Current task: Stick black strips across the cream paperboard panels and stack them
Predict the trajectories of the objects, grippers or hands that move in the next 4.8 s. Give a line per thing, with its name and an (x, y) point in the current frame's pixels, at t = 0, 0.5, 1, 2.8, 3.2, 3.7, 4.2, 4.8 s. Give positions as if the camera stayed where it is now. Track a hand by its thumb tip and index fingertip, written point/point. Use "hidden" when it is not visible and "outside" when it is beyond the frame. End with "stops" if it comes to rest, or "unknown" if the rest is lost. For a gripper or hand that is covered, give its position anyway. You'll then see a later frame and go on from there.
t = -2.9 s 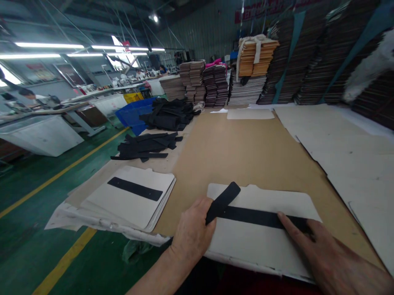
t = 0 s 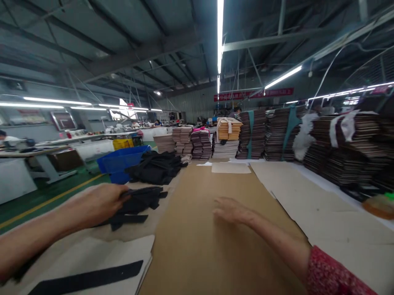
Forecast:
bunch of black strips: (125, 195) (218, 167) (217, 169) (208, 182) (196, 215) outside outside outside
cream paperboard panel: (231, 168) (232, 167) (230, 169) (226, 178) (232, 209) outside outside outside
left hand: (141, 195)/(140, 200) (216, 174)/(214, 171) (217, 176)/(215, 173) (216, 181)/(212, 183) (211, 201)/(206, 209) outside outside outside
right hand: (212, 214)/(212, 202) (243, 174)/(246, 172) (241, 178)/(243, 175) (241, 177)/(243, 174) (259, 214)/(258, 209) outside outside outside

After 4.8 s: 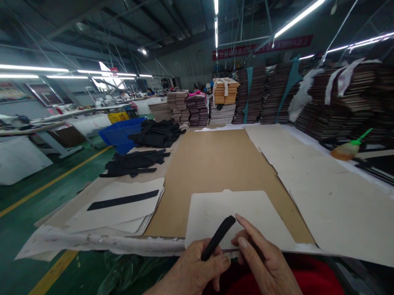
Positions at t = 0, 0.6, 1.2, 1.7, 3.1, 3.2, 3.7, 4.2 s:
bunch of black strips: (217, 238) (227, 240) (228, 241) (214, 237) (188, 208) (189, 208) (187, 208) (186, 207)
cream paperboard panel: (237, 218) (237, 218) (237, 218) (237, 218) (230, 216) stops
black strip: hidden hidden hidden (231, 253) (229, 214) stops
left hand: (227, 257)/(221, 268) (220, 241)/(235, 276) (221, 240)/(238, 279) (222, 254)/(218, 254) (197, 215)/(194, 213) (197, 213)/(193, 212) (196, 213)/(191, 210) (195, 213)/(189, 210)
right hand: (242, 242)/(233, 218) (242, 237)/(236, 234) (238, 228)/(237, 232) (243, 239)/(239, 235) (267, 207)/(269, 206) stops

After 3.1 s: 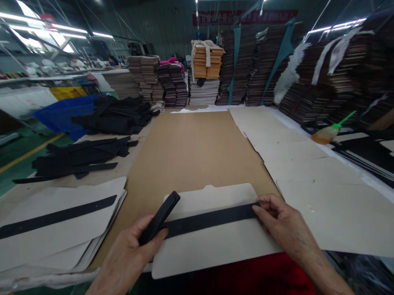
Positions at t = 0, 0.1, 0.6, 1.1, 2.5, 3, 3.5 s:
bunch of black strips: (158, 220) (158, 219) (157, 218) (154, 218) hidden hidden (152, 210)
right hand: (254, 206)/(255, 203) (254, 205)/(255, 203) (254, 205)/(255, 204) (254, 203)/(255, 202) (256, 201)/(256, 201) (255, 198)/(254, 197) (256, 205)/(255, 203)

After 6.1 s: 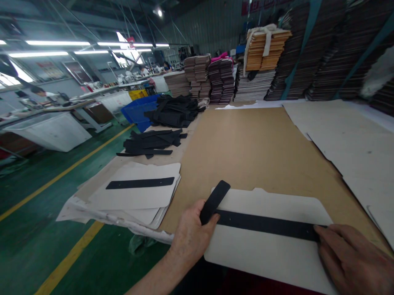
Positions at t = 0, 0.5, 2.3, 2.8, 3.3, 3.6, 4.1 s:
bunch of black strips: (214, 202) (218, 208) hidden (198, 145) (212, 126) (216, 121) (216, 121)
cream paperboard panel: (268, 233) (272, 234) hidden (259, 159) (249, 118) (251, 116) (249, 114)
black strip: (268, 225) (270, 226) hidden (260, 158) (249, 117) (251, 114) (249, 114)

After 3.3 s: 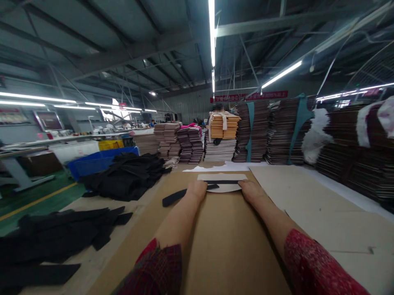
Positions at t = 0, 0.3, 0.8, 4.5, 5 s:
bunch of black strips: (174, 203) (184, 189) (184, 189) hidden hidden
cream paperboard panel: (222, 183) (224, 180) (224, 179) (234, 236) (234, 236)
black strip: (222, 182) (224, 178) (224, 178) (232, 229) (232, 229)
right hand: (239, 192)/(240, 186) (240, 187)/(241, 182) (240, 184)/(243, 179) unknown

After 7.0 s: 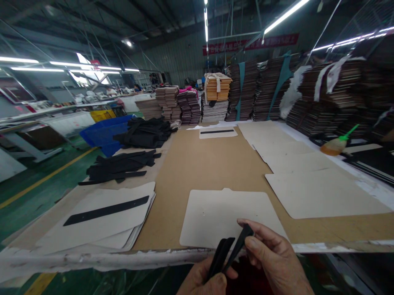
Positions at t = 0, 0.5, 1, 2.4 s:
black strip: (238, 245) (230, 264) (227, 232) (226, 214)
right hand: (246, 237)/(238, 222) (259, 248)/(252, 247) (271, 225)/(269, 222) (266, 212)/(265, 212)

